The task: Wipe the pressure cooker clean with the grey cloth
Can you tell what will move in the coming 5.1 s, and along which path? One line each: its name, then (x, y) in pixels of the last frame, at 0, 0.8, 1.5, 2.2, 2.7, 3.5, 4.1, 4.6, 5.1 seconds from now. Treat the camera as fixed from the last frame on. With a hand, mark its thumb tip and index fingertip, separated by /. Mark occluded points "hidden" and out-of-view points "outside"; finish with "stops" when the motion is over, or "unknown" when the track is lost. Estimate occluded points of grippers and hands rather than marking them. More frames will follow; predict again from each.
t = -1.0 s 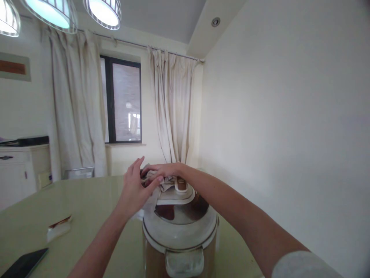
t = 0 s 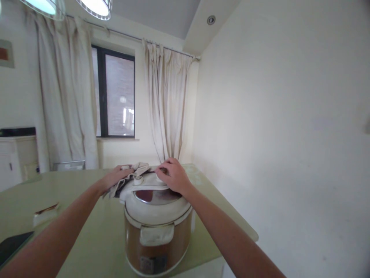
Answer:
grey patterned cloth: (130, 175) (152, 193) (147, 188) (165, 174) (168, 190) (167, 221) (135, 223) (115, 231) (155, 213)
left hand: (138, 170)/(136, 171) (152, 193)/(153, 183) (150, 195)/(148, 185) (173, 162)/(170, 153) (176, 196)/(169, 184) (163, 251)/(169, 228) (136, 237)/(139, 216) (118, 222)/(117, 227) (157, 237)/(159, 216)
right hand: (155, 170)/(157, 170) (165, 165)/(160, 170) (166, 161)/(159, 167) (171, 178)/(175, 156) (170, 183)/(174, 165) (145, 176)/(148, 173) (148, 173)/(152, 173) (148, 172)/(151, 174) (151, 167)/(151, 175)

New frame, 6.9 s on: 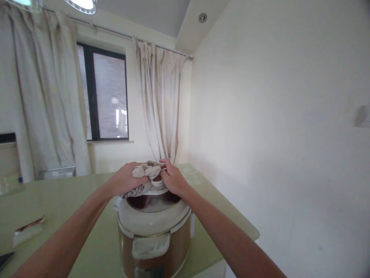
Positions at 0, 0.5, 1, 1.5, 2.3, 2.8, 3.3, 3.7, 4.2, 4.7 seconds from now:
grey patterned cloth: (143, 177) (145, 193) (178, 185) (176, 251) (181, 245) (197, 195) (172, 249) (178, 243) (148, 272) (107, 274)
left hand: (148, 178)/(149, 177) (146, 203)/(146, 194) (176, 179)/(172, 160) (156, 197)/(158, 180) (158, 190)/(158, 177) (159, 189)/(162, 173) (159, 189)/(162, 172) (162, 186)/(163, 172) outside/(96, 273) outside/(93, 262)
right hand: (161, 169)/(157, 161) (154, 166)/(159, 175) (158, 219)/(167, 173) (167, 271)/(171, 237) (170, 257)/(178, 234) (194, 181)/(192, 181) (163, 256)/(185, 228) (170, 245)/(189, 225) outside/(144, 255) outside

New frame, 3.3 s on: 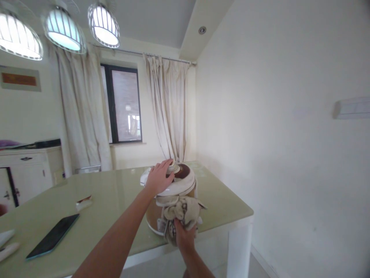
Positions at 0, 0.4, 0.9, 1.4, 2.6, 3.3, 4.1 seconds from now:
grey patterned cloth: (182, 215) (186, 208) (166, 228) (142, 217) (147, 179) (153, 184) (146, 182)
left hand: (171, 171)/(173, 160) (173, 168)/(173, 160) (139, 237)/(134, 221) (150, 233)/(132, 214) (164, 160)/(161, 160) (174, 181)/(174, 177) (160, 158)/(157, 159)
right hand: (175, 217)/(191, 203) (180, 208)/(194, 198) (155, 237)/(162, 216) (142, 240)/(138, 226) (163, 156)/(164, 157) (162, 155)/(161, 162) (166, 160)/(163, 163)

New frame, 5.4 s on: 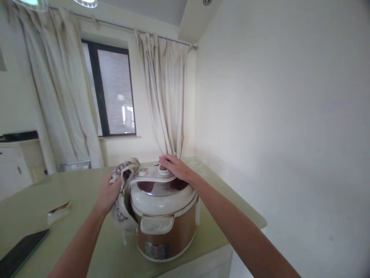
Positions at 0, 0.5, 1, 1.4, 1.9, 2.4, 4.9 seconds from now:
grey patterned cloth: (124, 192) (131, 238) (158, 249) (148, 249) (139, 205) (153, 225) (178, 171)
left hand: (128, 174)/(128, 170) (128, 227)/(123, 213) (195, 251)/(202, 240) (146, 253)/(150, 244) (138, 199)/(138, 188) (196, 229)/(198, 218) unknown
right hand: (159, 160)/(158, 161) (155, 164)/(155, 161) (156, 165)/(157, 163) (158, 165)/(158, 162) (159, 158)/(156, 161) (169, 150)/(164, 156) (173, 175)/(178, 162)

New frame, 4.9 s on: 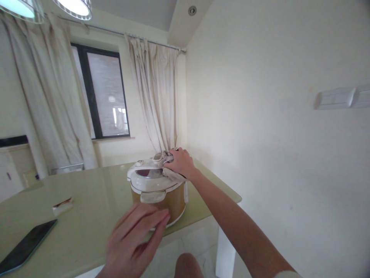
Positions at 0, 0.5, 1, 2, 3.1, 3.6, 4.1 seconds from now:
grey patterned cloth: (169, 161) (171, 165) (175, 164) (141, 159) (179, 182) (181, 188) (181, 211)
right hand: (165, 163)/(169, 154) (165, 164)/(169, 154) (172, 160)/(171, 154) (135, 154)/(138, 151) (174, 184)/(176, 171) (176, 185)/(182, 171) (177, 212)/(181, 199)

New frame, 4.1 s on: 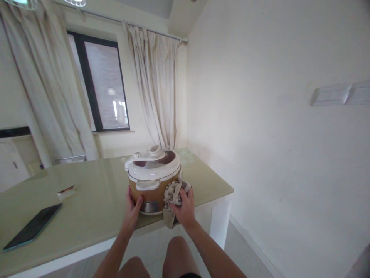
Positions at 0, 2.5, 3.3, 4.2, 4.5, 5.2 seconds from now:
grey patterned cloth: (175, 199) hidden (156, 154) (148, 144) (151, 152) (136, 155)
white and gold pressure cooker: (154, 181) (152, 180) (151, 180) (149, 174) stops
right hand: (172, 201)/(175, 189) (171, 173)/(176, 161) (168, 184)/(177, 170) (148, 145)/(155, 144) (154, 143)/(156, 148) (144, 142)/(143, 143)

